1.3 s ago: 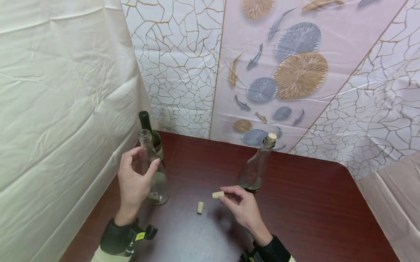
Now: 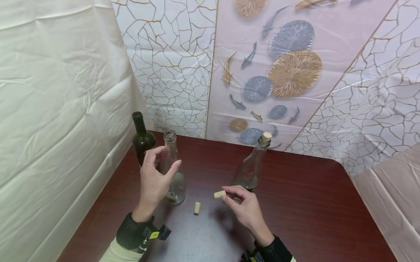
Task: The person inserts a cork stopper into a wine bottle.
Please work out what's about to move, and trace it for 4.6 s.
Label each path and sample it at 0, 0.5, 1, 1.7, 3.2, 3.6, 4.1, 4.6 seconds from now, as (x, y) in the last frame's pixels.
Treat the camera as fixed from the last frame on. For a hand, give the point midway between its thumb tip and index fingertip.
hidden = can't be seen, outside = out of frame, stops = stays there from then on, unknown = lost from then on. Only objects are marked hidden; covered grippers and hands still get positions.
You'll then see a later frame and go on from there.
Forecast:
clear glass bottle with white label: (173, 170) (179, 170) (186, 171) (193, 171) stops
cork stopper: (219, 194) (221, 195) (222, 194) (223, 194) (206, 167) (205, 159) (204, 149) (202, 137)
left hand: (178, 155) (184, 155) (191, 156) (199, 155) stops
right hand: (226, 192) (227, 192) (228, 192) (230, 192) (211, 164) (209, 156) (207, 145) (206, 132)

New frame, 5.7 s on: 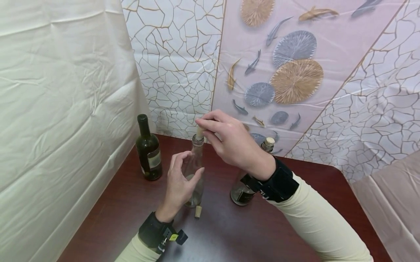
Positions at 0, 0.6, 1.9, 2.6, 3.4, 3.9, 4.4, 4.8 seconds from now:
right hand: (202, 127) (199, 131) (199, 131) (198, 129) (198, 130) (198, 130) (206, 133) (221, 160)

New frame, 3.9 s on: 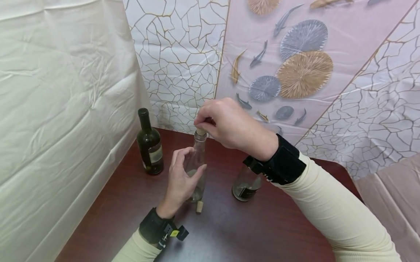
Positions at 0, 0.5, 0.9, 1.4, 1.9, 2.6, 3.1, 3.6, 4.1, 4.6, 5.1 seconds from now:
clear glass bottle with white label: (198, 168) (197, 168) (200, 163) (203, 157) stops
cork stopper: (201, 130) (201, 128) (204, 125) (208, 119) stops
left hand: (205, 157) (205, 157) (207, 154) (210, 148) (209, 153) (185, 184) (186, 186) (186, 187) (187, 189) (190, 191) (199, 196)
right hand: (201, 126) (209, 130) (225, 157) (230, 174) (231, 181) (225, 193) (214, 194) (204, 196) (203, 198) (205, 197) (207, 192)

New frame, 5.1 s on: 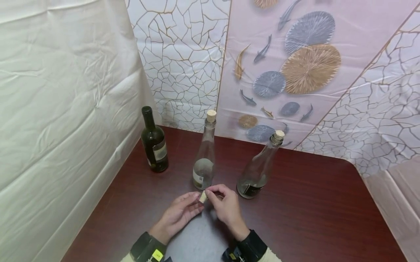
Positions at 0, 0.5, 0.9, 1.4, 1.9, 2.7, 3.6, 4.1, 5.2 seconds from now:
cork stopper: (203, 196) (204, 198) (203, 197) (202, 199) (205, 201) (212, 200) (211, 204) stops
left hand: (203, 194) (207, 198) (207, 198) (207, 199) (209, 201) (189, 177) (150, 122) (156, 120) (158, 124)
right hand: (210, 190) (211, 192) (219, 187) (211, 197) (210, 200) (218, 198) (218, 202) stops

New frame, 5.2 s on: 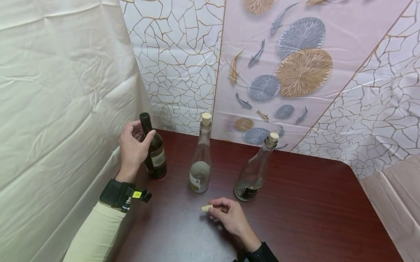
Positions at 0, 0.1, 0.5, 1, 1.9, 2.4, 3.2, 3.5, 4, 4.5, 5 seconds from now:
cork stopper: (207, 208) (207, 208) (208, 209) (208, 210) (208, 211) (208, 212) (209, 212) (209, 212) (210, 214) (213, 214) (214, 215)
dark green wine bottle: (154, 148) (154, 149) (155, 151) (156, 155) (160, 165) (163, 167) (171, 173) (174, 175) (177, 178) (181, 181) (186, 184)
left hand: (154, 127) (154, 127) (155, 130) (158, 135) (163, 145) (166, 147) (174, 153) (177, 156) (181, 159) (185, 162) (192, 165)
right hand: (213, 206) (213, 206) (214, 207) (215, 208) (215, 208) (215, 209) (215, 208) (216, 209) (217, 210) (220, 210) (221, 211)

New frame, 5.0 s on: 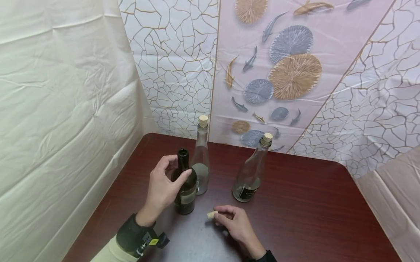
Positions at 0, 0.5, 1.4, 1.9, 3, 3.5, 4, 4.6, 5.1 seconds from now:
cork stopper: (213, 215) (214, 215) (216, 218) (217, 219) (220, 221) (220, 220) (232, 210) (243, 196) (243, 174)
dark green wine bottle: (185, 183) (193, 185) (205, 187) (210, 186) (223, 185) stops
left hand: (190, 165) (199, 167) (213, 169) (218, 168) (234, 168) stops
right hand: (219, 211) (220, 212) (222, 214) (223, 215) (226, 217) (227, 216) (237, 205) (246, 191) (246, 170)

